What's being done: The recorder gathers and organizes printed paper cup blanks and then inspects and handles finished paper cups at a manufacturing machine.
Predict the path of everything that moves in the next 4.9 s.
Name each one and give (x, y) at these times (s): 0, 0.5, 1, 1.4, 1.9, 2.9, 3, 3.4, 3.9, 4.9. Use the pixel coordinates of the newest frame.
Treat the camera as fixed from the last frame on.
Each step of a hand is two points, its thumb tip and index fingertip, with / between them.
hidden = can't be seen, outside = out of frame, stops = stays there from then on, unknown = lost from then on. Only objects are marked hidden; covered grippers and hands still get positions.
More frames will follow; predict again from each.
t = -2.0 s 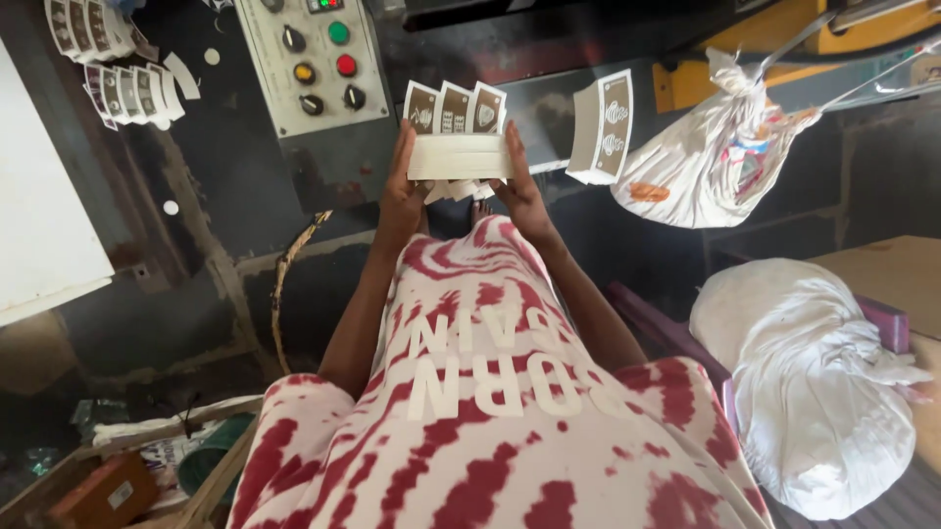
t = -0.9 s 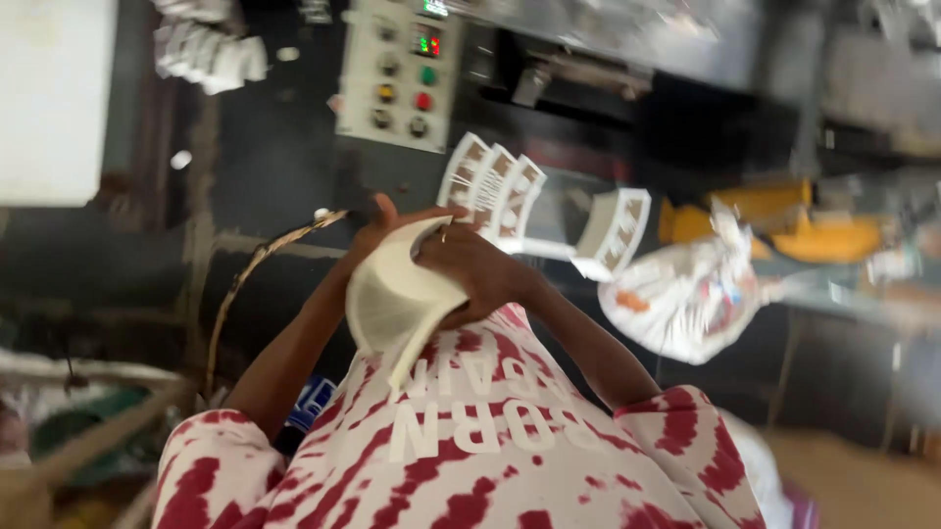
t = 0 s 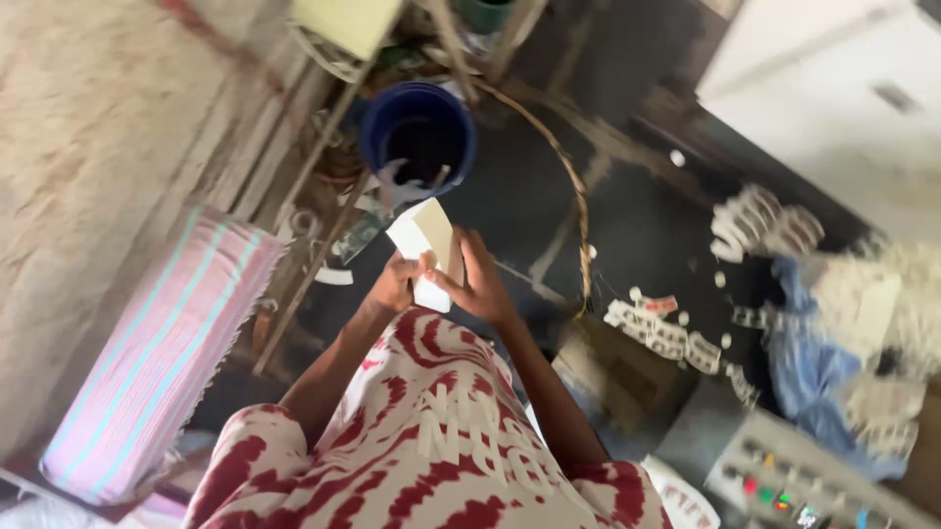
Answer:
stack of paper cup blanks: (426, 247) (245, 87) (262, 1) (285, 24) hidden hidden hidden hidden hidden hidden
stack of paper cup blanks: hidden hidden hidden hidden hidden outside outside outside (475, 258) (267, 24)
left hand: (433, 263)/(443, 247) (229, 147)/(239, 148) (279, 78)/(288, 82) (278, 59)/(294, 58) (489, 160)/(489, 166) outside outside outside (423, 238)/(466, 222) (253, 77)/(282, 82)
right hand: (428, 272)/(444, 221) (260, 108)/(259, 65) (274, 13)/outside (280, 25)/outside (525, 216)/(510, 214) outside outside outside (546, 261)/(505, 241) (277, 20)/outside

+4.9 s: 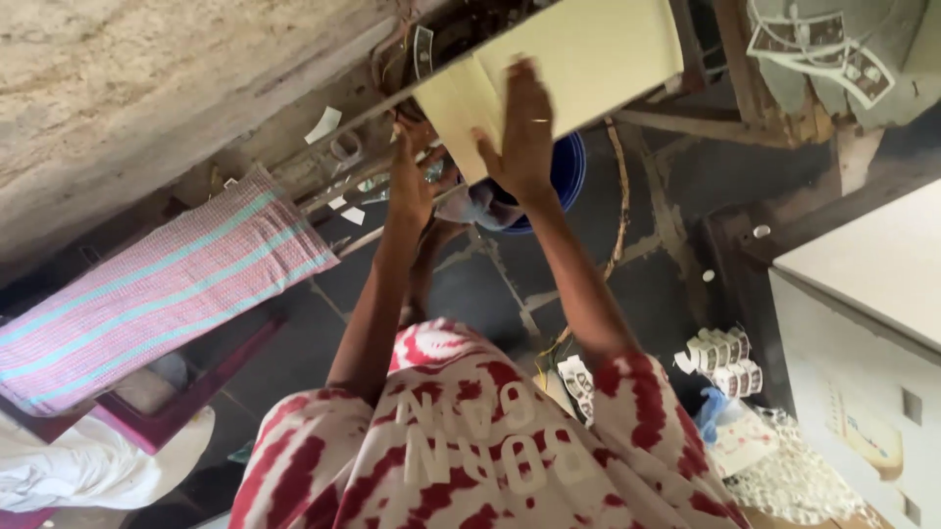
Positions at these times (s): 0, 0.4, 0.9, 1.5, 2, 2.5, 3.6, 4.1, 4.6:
stack of paper cup blanks: (459, 115) (457, 117) (456, 135) hidden hidden hidden hidden hidden hidden
left hand: (400, 129)/(425, 126) (391, 115)/(427, 104) (448, 144)/(437, 127) (535, 453)/(528, 429) outside outside outside outside outside
right hand: (474, 121)/(513, 63) (432, 117)/(448, 53) (510, 201)/(495, 190) outside outside outside outside outside outside

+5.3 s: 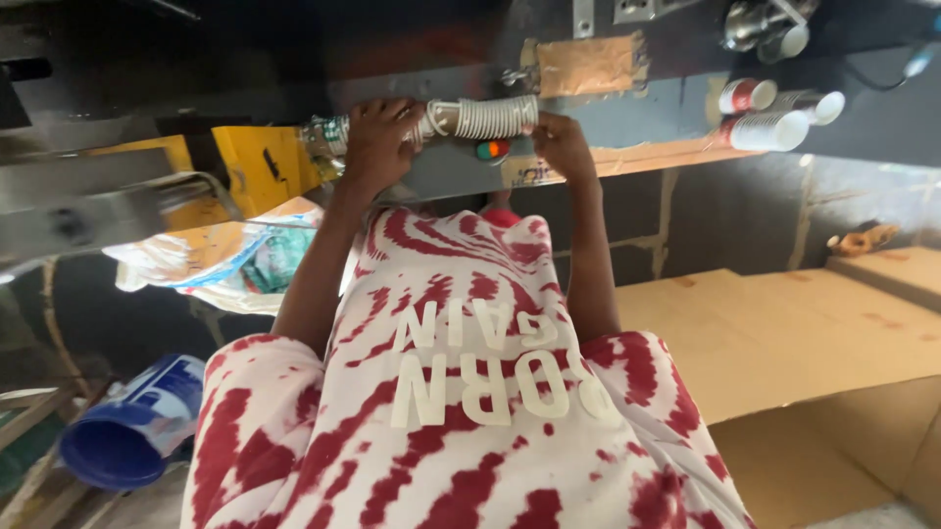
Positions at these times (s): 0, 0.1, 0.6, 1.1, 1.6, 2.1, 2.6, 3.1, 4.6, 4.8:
paper cups in clear green-printed sleeve: (360, 131) (354, 124) (378, 147) (403, 147) (407, 145) (417, 139) (485, 288) (576, 270) (573, 246) (573, 232)
stack of brown printed paper cups: (490, 118) (488, 111) (474, 121) (461, 122) hidden hidden hidden hidden hidden hidden
left hand: (414, 141)/(421, 102) (413, 143)/(422, 105) (426, 163)/(432, 115) (469, 151)/(480, 112) (480, 152)/(476, 108) (370, 164)/(357, 124) (525, 193)/(511, 163) (540, 285)/(536, 178) (539, 203)/(539, 205) (555, 191)/(560, 197)
right hand: (533, 124)/(527, 126) (527, 121)/(536, 118) (522, 121)/(512, 125) (480, 135)/(481, 138) (611, 150)/(607, 132) (464, 151)/(468, 128) (514, 257)/(505, 211) (508, 252)/(513, 227) (564, 207)/(556, 211) (553, 196)/(552, 202)

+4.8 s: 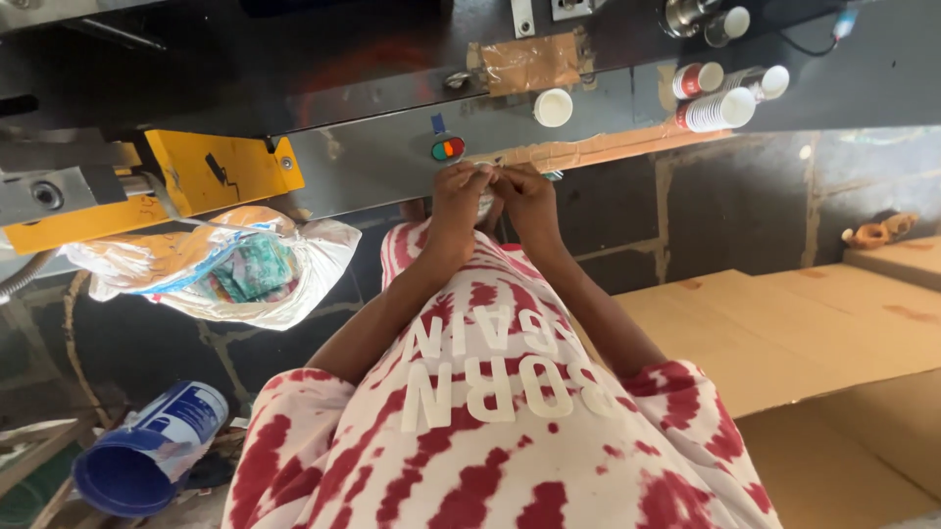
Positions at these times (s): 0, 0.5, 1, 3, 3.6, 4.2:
paper cups in clear green-printed sleeve: (487, 203) (524, 196) (594, 228) hidden hidden hidden
short stack of paper cups: (553, 107) (553, 107) (553, 107) (519, 138) hidden hidden
long stack of brown printed paper cups: hidden hidden hidden outside (566, 63) (376, 138)
left hand: (490, 175)/(497, 181) (514, 196)/(529, 179) (608, 186)/(606, 190) (529, 177)/(501, 101) (428, 147)/(414, 91) (434, 145)/(438, 110)
right hand: (490, 181)/(491, 188) (538, 193)/(539, 168) (601, 219)/(609, 213) unknown

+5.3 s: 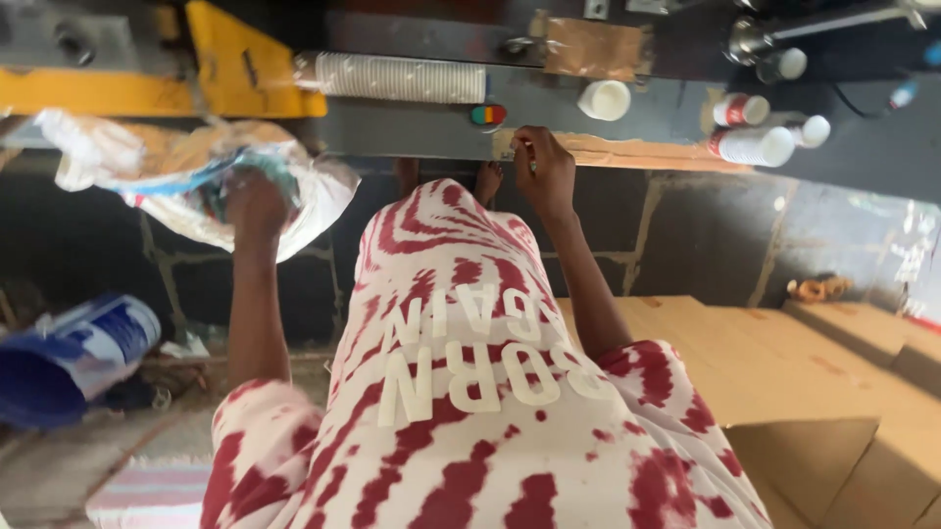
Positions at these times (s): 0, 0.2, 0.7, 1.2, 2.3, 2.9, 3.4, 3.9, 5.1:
long stack of brown printed paper cups: (394, 78) (394, 78) (394, 78) (394, 78) (394, 78) (394, 78) (394, 78) (394, 78) (513, 156)
clear green-printed plastic sleeve: hidden (253, 183) (274, 192) (280, 168) (663, 255) (545, 177) (539, 196) (538, 282) (461, 82)
left hand: (289, 196)/(273, 185) (277, 187)/(270, 177) (262, 208)/(252, 190) (198, 187)/(187, 173) (464, 196)/(459, 193) (536, 150)/(532, 141) (528, 185)/(534, 175) (508, 326)/(467, 308) (390, 14)/outside
right hand: (521, 138)/(524, 132) (461, 149)/(458, 143) (300, 234)/(278, 189) (424, 205)/(420, 206) (836, 318)/(857, 333) (573, 162)/(589, 182) (543, 241)/(555, 220) (564, 338)/(611, 319) (541, 106)/(518, 67)

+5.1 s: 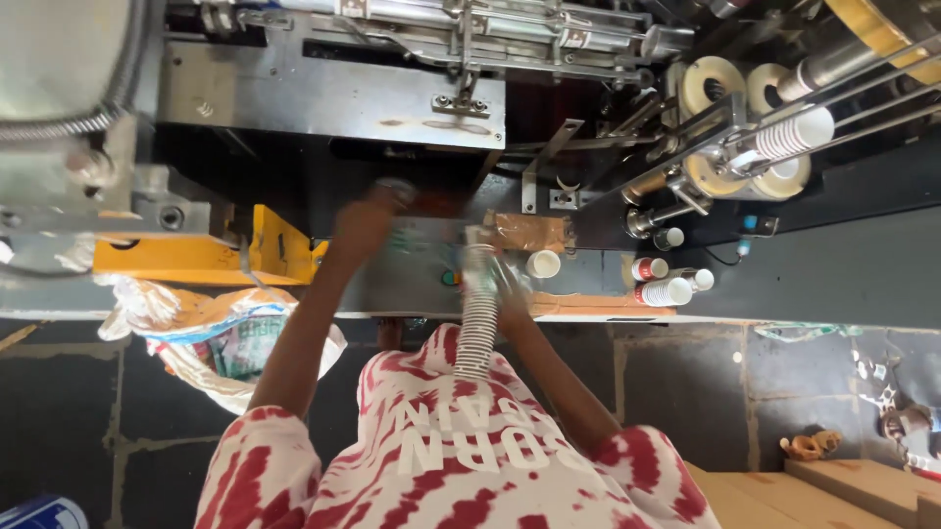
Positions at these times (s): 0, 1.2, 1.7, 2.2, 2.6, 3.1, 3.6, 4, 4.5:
clear green-printed plastic sleeve: (434, 257) (475, 338) (497, 287) (510, 291) (493, 338) (487, 334) (460, 326) (474, 321) (528, 321)
left hand: (384, 217)/(388, 196) (492, 356)/(497, 312) (494, 315)/(502, 274) (493, 310)/(486, 291) (485, 332)/(492, 320) (483, 350)/(484, 335) (463, 301)/(466, 307) (473, 318)/(477, 319) (518, 327)/(523, 317)
right hand: (493, 270)/(475, 247) (474, 328)/(468, 304) (487, 320)/(486, 327) (510, 313)/(508, 302) (515, 333)/(499, 327) (487, 313)/(482, 315) (465, 306)/(466, 306) (480, 316)/(480, 297) (530, 332)/(534, 304)

